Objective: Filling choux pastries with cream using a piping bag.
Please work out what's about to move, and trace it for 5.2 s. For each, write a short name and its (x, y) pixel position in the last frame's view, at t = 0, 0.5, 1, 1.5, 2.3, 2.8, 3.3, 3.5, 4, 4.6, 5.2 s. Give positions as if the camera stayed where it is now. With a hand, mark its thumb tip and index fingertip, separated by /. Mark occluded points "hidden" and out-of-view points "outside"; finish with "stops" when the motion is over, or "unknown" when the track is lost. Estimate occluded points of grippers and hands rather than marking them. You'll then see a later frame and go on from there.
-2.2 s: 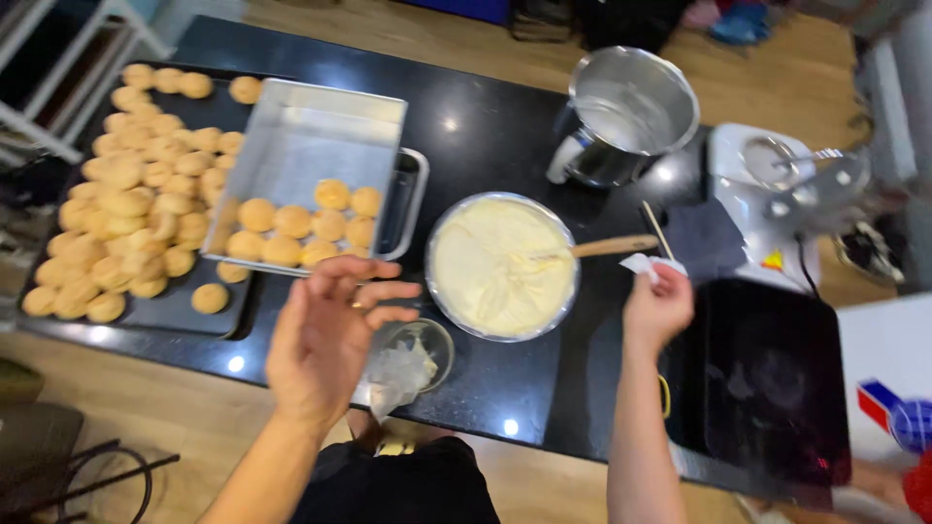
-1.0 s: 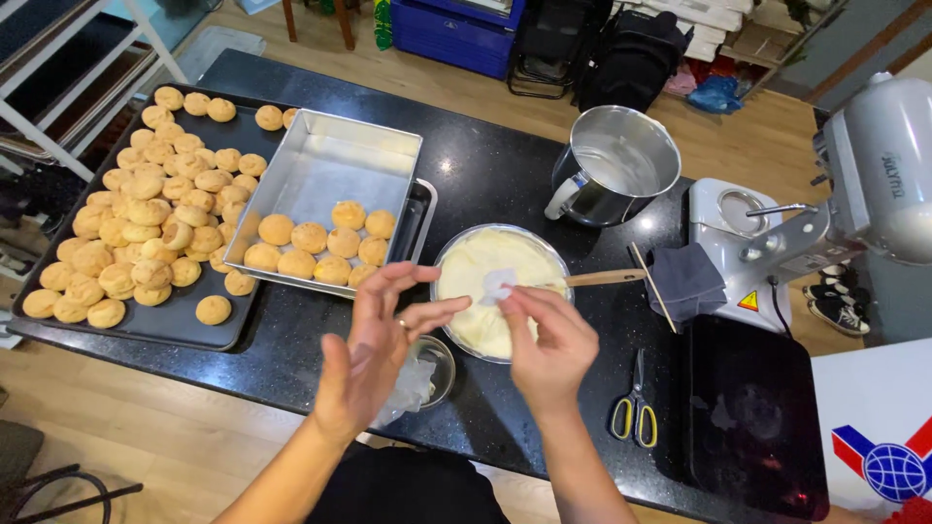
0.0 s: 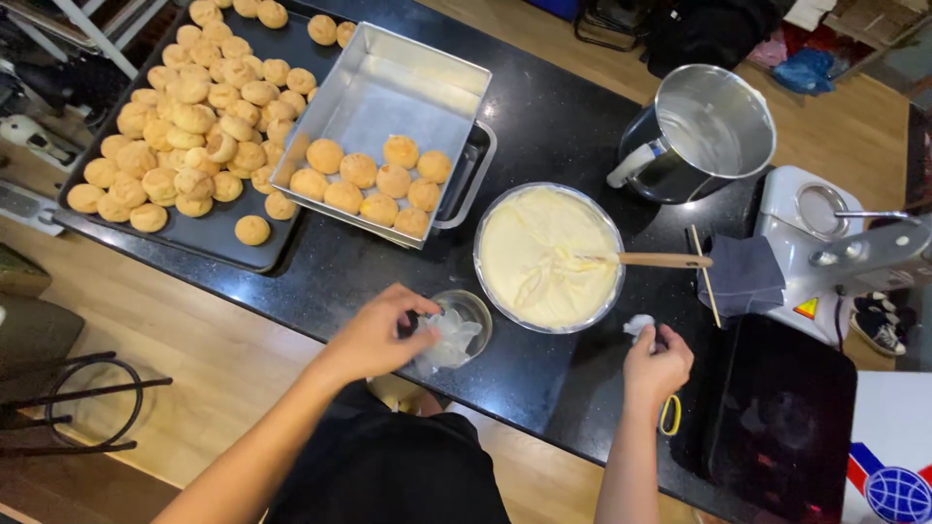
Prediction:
clear plastic piping bag: (447, 336) (457, 335) (444, 344) (451, 334) (437, 328) (437, 331) (436, 332) (436, 330) (437, 336) (436, 295) (453, 319)
wooden-handled spatula: (641, 259) (641, 259) (641, 259) (641, 259) (641, 259) (641, 259) (611, 251) (626, 249) (619, 288) (637, 254) (600, 290)
clear glass cup: (459, 325) (459, 325) (459, 325) (459, 325) (459, 325) (459, 325) (433, 332) (433, 330) (436, 337) (435, 301) (439, 328)
left hand: (433, 332)/(433, 311) (429, 314)/(424, 315) (409, 302)/(410, 305) (402, 280)/(410, 292) (411, 289)/(416, 295) (392, 349)/(390, 307) (442, 357)/(441, 319) (445, 360)/(437, 319) (451, 367)/(431, 315) (451, 339)/(411, 267) (480, 366)/(438, 274)
right hand: (646, 325)/(657, 327) (500, 348)/(508, 321) (491, 353)/(507, 352) (509, 351)/(512, 364) (486, 335)/(476, 342) (638, 318)/(663, 317) (620, 252)/(653, 254) (651, 254)/(672, 260) (634, 287)/(651, 300) (697, 275)/(700, 290) (678, 288)/(714, 286)

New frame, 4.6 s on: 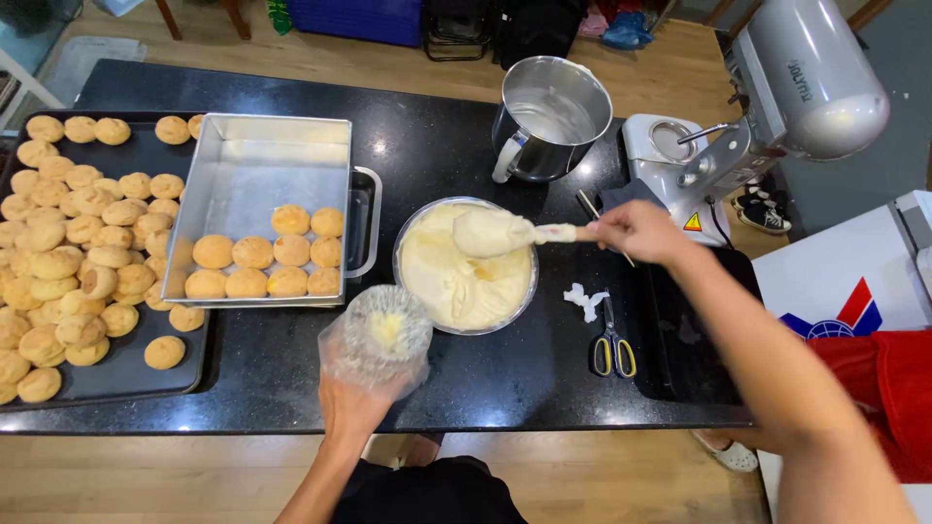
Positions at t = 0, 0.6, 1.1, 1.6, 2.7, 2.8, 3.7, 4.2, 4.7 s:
clear plastic piping bag: (382, 336) (404, 349) (399, 372) (381, 373) (366, 379) (368, 376) (414, 378) (408, 385) (388, 379)
wooden-handled spatula: (542, 233) (491, 293) (340, 404) (331, 402) (520, 295) (522, 297) (413, 352) (365, 404) (494, 265)
clear glass cup: (382, 342) (347, 397) (328, 429) (327, 400) (341, 380) (346, 378) (393, 392) (388, 390) (374, 388)
left hand: (410, 369)/(350, 321) (440, 382)/(372, 318) (421, 408)/(375, 337) (394, 428)/(380, 370) (384, 408)/(359, 352) (384, 406)/(356, 348) (423, 419)/(391, 346) (411, 443)/(405, 380) (401, 421)/(379, 362)
right hand: (591, 233)/(600, 244) (563, 253)/(589, 241) (456, 350)/(475, 345) (436, 378)/(447, 352) (540, 292)/(566, 308) (549, 294)/(570, 313) (466, 329)/(500, 310) (439, 371)/(450, 347) (537, 263)/(565, 257)

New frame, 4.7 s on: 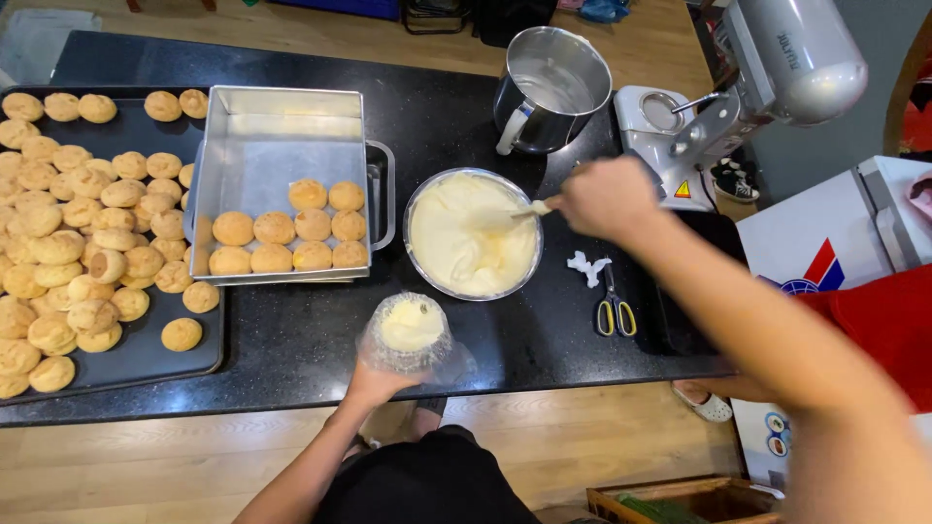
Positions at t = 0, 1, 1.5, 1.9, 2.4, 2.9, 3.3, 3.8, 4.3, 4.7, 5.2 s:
clear plastic piping bag: (411, 338) (420, 328) (445, 326) (425, 340) (420, 350) (434, 356) (432, 352) (431, 356) (430, 323) (401, 213) (425, 200)
wooden-handled spatula: (534, 208) (545, 254) (501, 273) (472, 294) (523, 253) (557, 275) stops
clear glass cup: (405, 342) (423, 326) (448, 328) (408, 337) (417, 351) (421, 339) stops
left hand: (429, 373)/(403, 321) (440, 357)/(409, 306) (465, 353)/(432, 294) (435, 379)/(424, 338) (433, 377)/(402, 324) (374, 380)/(375, 352) (370, 351)/(391, 348) (368, 354)/(388, 357) (351, 318)/(353, 320) (209, 181)/(179, 174) (489, 116)/(427, 114)
right hand: (559, 213)/(585, 207) (584, 257)/(588, 262) (528, 265)/(560, 247) (527, 292)/(517, 268) (540, 252)/(561, 257) (574, 289)/(544, 284) (556, 307)/(534, 299) (490, 346)/(466, 357) (526, 296)/(511, 290) (567, 130)/(537, 125) (556, 84)/(513, 41)

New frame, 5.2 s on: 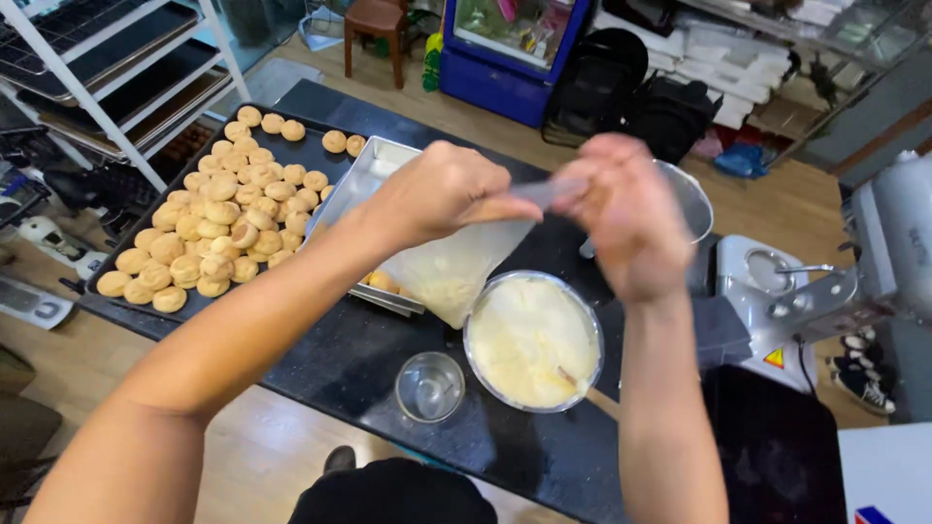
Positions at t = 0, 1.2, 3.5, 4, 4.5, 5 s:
clear plastic piping bag: (459, 262) (525, 265) hidden (608, 368) (603, 356) (595, 355)
round golden choux pastry: (169, 298) (169, 298) (175, 298) (200, 319) (442, 298) (505, 304)
left hand: (530, 215)/(484, 200) (629, 230)/(591, 194) (196, 290)/(178, 291) (203, 306)/(199, 308) (424, 293)/(425, 276) (490, 298)/(500, 284)
right hand: (583, 206)/(561, 166) (552, 211)/(537, 201) unknown

